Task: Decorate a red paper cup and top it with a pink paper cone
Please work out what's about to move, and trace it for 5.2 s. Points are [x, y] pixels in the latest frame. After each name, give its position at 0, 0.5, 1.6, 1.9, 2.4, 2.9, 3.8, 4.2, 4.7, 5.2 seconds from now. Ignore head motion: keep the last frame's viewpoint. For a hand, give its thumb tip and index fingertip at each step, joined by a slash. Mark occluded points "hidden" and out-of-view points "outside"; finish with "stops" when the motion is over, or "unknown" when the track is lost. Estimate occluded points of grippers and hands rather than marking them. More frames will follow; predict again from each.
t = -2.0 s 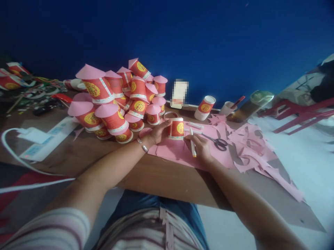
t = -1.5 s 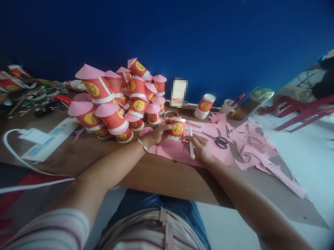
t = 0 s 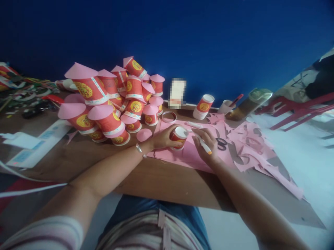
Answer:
slim white glue tube with orange end: [204, 145] [202, 141] [190, 133] [188, 132] [189, 132] [190, 135] [187, 132] stops
white glue tube: [196, 125] [196, 125] [196, 125] [196, 125] [196, 125] [196, 125] [196, 125] [196, 125] [196, 125] [195, 118]
left hand: [183, 145]/[185, 130] [183, 149]/[184, 132] [174, 129]/[175, 129] [174, 129]/[175, 129] [175, 129]/[175, 128] [176, 131]/[177, 132] stops
right hand: [193, 136]/[191, 130] [193, 135]/[191, 131] [190, 133]/[188, 131] [189, 134]/[187, 132] [189, 135]/[187, 133] [188, 135]/[186, 135] [188, 138]/[185, 136] [189, 129]/[187, 128] [192, 130]/[191, 130] [198, 123]/[196, 121]

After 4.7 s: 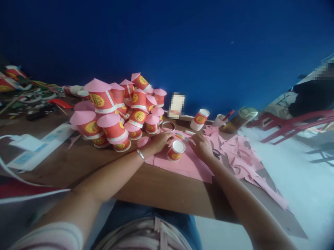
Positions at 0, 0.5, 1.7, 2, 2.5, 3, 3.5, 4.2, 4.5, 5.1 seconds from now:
white glue tube: [189, 134] [192, 129] [184, 131] [183, 132] [182, 132] [182, 131] [178, 129] stops
left hand: [172, 140]/[174, 141] [173, 140]/[174, 142] [173, 131]/[172, 132] [173, 138]/[174, 138] [173, 138]/[174, 136] [170, 137]/[174, 136] [177, 134]/[176, 131] [176, 132]/[174, 131] stops
right hand: [189, 140]/[189, 140] [195, 133]/[193, 131] [185, 134]/[184, 132] [184, 134]/[184, 134] [183, 134]/[184, 133] [184, 134]/[185, 133] [180, 134]/[180, 133] [182, 131]/[180, 139] stops

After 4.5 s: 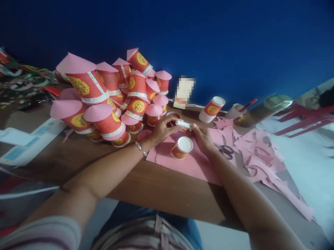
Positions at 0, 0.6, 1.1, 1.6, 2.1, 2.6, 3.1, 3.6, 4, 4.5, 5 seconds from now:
red paper cup with gold emblem: [183, 147] [183, 147] [183, 147] [183, 147] [183, 147] [181, 136] stops
white glue tube: [184, 124] [184, 124] [184, 125] [186, 126] [200, 125] [202, 126] stops
left hand: [183, 125]/[180, 124] [184, 126]/[179, 125] [183, 127]/[179, 125] [184, 129]/[182, 124] [186, 153]/[189, 132] [184, 144]/[184, 129] [185, 146]/[185, 130] stops
right hand: [192, 123]/[187, 133] [191, 124]/[188, 133] [192, 123]/[186, 133] [190, 127]/[188, 131] [203, 121]/[201, 125] [200, 126]/[199, 127] [196, 127]/[200, 129] [194, 127]/[199, 129] stops

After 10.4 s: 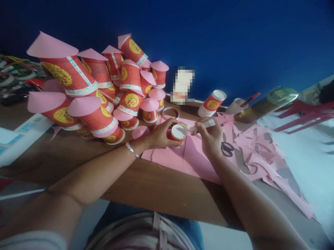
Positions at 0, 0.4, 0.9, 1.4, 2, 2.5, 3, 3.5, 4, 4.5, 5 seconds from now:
right hand: [194, 122]/[199, 125] [189, 127]/[196, 128] [194, 122]/[199, 125] [192, 125]/[197, 126] [194, 121]/[199, 124] [194, 122]/[198, 125] [191, 124]/[197, 126] stops

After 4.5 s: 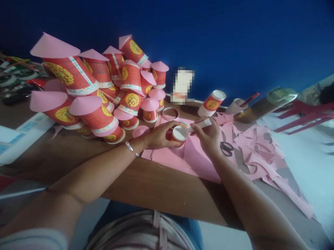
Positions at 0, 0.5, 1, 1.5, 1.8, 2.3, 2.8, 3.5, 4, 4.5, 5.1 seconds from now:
right hand: [190, 123]/[196, 125] [190, 122]/[197, 125] [196, 119]/[199, 122] [194, 122]/[198, 125] [194, 123]/[197, 125] [189, 126]/[194, 127] [189, 126]/[194, 128] [189, 124]/[194, 126] [191, 123]/[194, 126] [190, 125]/[194, 127] [187, 127]/[193, 127]

